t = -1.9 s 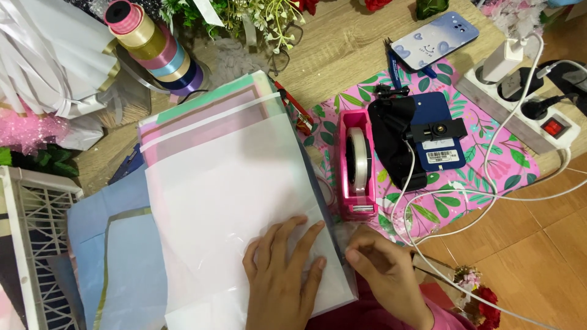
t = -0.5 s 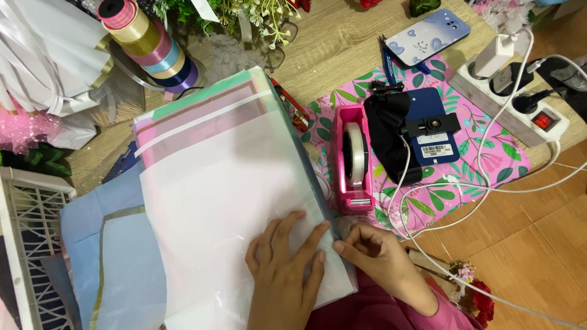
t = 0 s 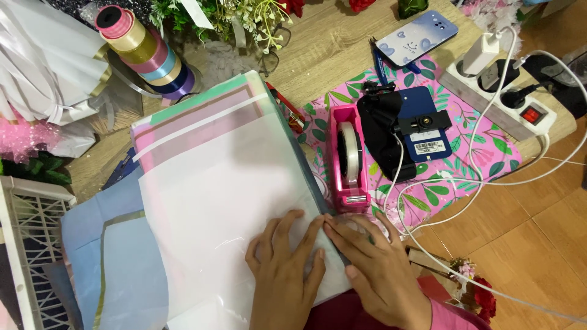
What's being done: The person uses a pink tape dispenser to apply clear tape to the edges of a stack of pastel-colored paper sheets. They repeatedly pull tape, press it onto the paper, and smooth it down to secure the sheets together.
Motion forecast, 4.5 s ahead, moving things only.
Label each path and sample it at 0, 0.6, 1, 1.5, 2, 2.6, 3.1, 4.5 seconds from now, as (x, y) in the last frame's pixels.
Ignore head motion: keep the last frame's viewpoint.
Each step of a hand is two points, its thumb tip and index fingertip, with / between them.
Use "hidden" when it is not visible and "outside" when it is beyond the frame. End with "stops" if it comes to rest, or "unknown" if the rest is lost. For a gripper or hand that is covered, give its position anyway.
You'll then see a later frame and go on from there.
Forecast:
clear tape strip: hidden hidden hidden hidden (352, 189) (355, 213) (353, 208) (367, 228)
left hand: (322, 252)/(323, 217) (320, 251)/(321, 222) outside (347, 222)/(335, 200) (346, 199)/(337, 192) (330, 205)/(330, 206) (335, 206)/(328, 207) (380, 198)/(367, 185)
right hand: (345, 264)/(325, 227) (351, 273)/(330, 217) (383, 228)/(367, 211) (358, 202)/(357, 196) (356, 195)/(352, 194) (359, 224)/(356, 230) (353, 211)/(357, 227) (394, 239)/(378, 245)

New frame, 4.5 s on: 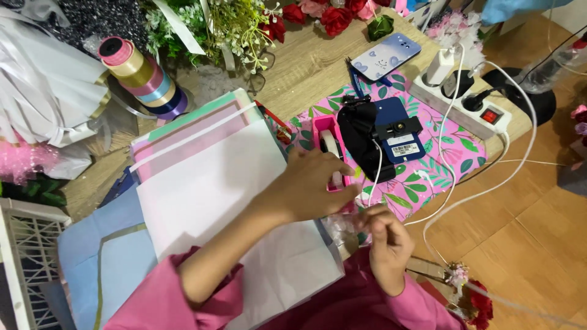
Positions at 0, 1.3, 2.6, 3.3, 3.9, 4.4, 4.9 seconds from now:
clear tape strip: (353, 216) (310, 188) (307, 195) (301, 198) (301, 200) (302, 198) hidden
left hand: (361, 186)/(350, 179) (308, 176)/(305, 169) (293, 183)/(295, 185) (287, 184)/(284, 186) (288, 184)/(286, 185) (291, 192)/(292, 192) (331, 210)/(323, 195)
right hand: (376, 223)/(364, 231) (316, 203)/(311, 206) (310, 207)/(312, 195) (307, 208)/(308, 203) (305, 210)/(305, 205) (313, 217)/(306, 207) (350, 194)/(348, 188)

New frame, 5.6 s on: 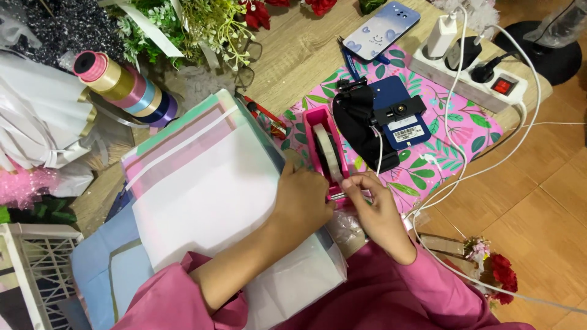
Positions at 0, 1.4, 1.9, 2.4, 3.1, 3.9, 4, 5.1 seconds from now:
clear tape strip: (341, 181) (342, 204) (343, 205) (355, 209) (314, 203) (271, 165) stops
left hand: (332, 204)/(320, 201) (331, 205)/(319, 200) (329, 207)/(318, 205) (328, 210)/(316, 204) (314, 190)/(312, 184) (261, 158)/(263, 148) (260, 163)/(262, 153) (263, 161)/(253, 147)
right hand: (345, 182)/(340, 188) (344, 204)/(347, 217) (346, 206)/(350, 219) (371, 215)/(363, 225) (335, 219)/(318, 219) (280, 174)/(278, 181) (282, 176)/(281, 183) (278, 179)/(283, 184)

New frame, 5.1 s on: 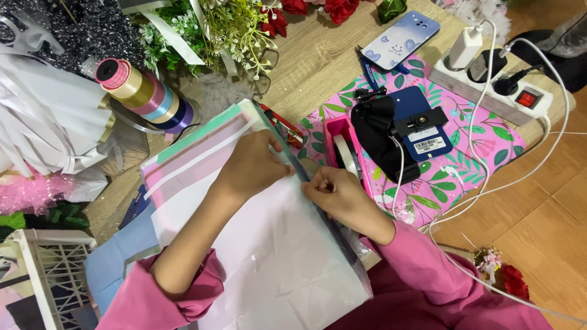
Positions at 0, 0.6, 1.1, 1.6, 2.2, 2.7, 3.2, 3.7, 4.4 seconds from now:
clear tape strip: hidden hidden hidden (364, 195) (370, 223) (365, 218) (365, 218) (385, 225) (289, 147)
left hand: (292, 172)/(280, 157) (287, 171)/(285, 173) (358, 223)/(346, 207) (360, 216)/(347, 208) (357, 212)/(346, 209) (357, 215)/(345, 210) (357, 216)/(348, 208) (376, 235)/(353, 198) (283, 135)/(286, 137)
right hand: (306, 190)/(310, 195) (328, 198)/(313, 187) (362, 214)/(358, 202) (371, 201)/(367, 202) (381, 234)/(375, 238) (369, 219)/(371, 232) (368, 222)/(373, 234) (403, 229)/(399, 235) (299, 152)/(296, 165)

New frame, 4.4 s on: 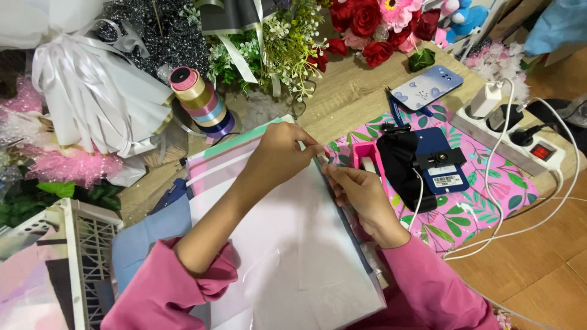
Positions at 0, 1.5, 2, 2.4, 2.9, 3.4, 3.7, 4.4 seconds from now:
clear tape strip: (322, 159) (313, 157) (314, 154) (312, 156) (311, 156) (310, 161) (310, 164) hidden
left hand: (319, 149)/(321, 151) (305, 149)/(306, 149) (307, 144)/(309, 144) (305, 146)/(304, 149) (302, 149)/(303, 149) (298, 149)/(299, 148) (302, 152)/(303, 152) (369, 232)/(359, 227)
right hand: (330, 165)/(325, 177) (316, 163)/(322, 176) (319, 159)/(319, 169) (316, 162)/(315, 172) (315, 164)/(316, 172) (310, 166)/(313, 168) (323, 184)/(315, 171) (371, 226)/(370, 220)

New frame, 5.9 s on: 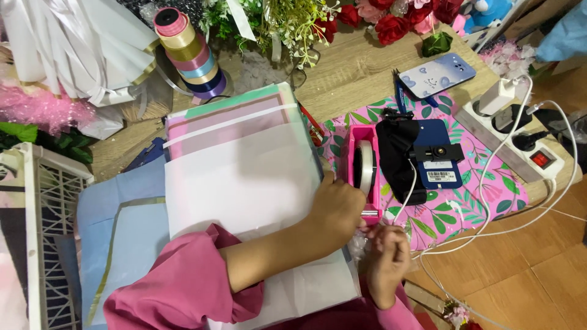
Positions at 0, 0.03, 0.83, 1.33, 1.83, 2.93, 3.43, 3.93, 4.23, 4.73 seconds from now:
clear tape strip: (367, 230) (369, 234) hidden hidden outside outside outside outside outside outside
left hand: (361, 227)/(349, 219) (371, 233)/(349, 218) outside outside outside outside outside outside outside outside
right hand: (389, 237)/(380, 248) (394, 239)/(384, 248) outside outside outside outside outside outside outside outside

